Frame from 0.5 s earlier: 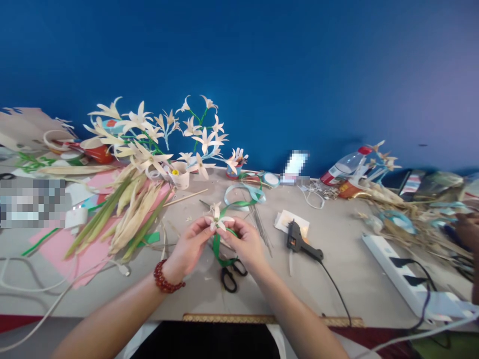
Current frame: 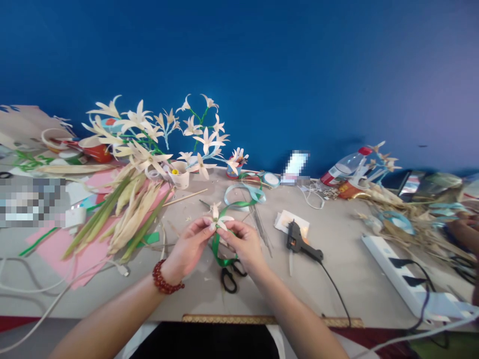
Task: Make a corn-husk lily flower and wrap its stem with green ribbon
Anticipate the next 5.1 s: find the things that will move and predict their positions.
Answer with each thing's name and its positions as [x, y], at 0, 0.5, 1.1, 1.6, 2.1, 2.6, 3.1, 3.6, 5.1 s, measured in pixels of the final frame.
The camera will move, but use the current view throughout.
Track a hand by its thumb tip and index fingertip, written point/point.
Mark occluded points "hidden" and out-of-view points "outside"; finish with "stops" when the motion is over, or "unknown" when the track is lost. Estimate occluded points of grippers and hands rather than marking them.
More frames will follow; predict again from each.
right hand: [219, 229]/[218, 232] [222, 233]/[222, 237] [221, 231]/[220, 236] [223, 233]/[219, 234] [220, 235]/[221, 239] [220, 236]/[222, 241] [222, 235]/[220, 238] [223, 236]/[226, 236] [222, 235]/[225, 240]

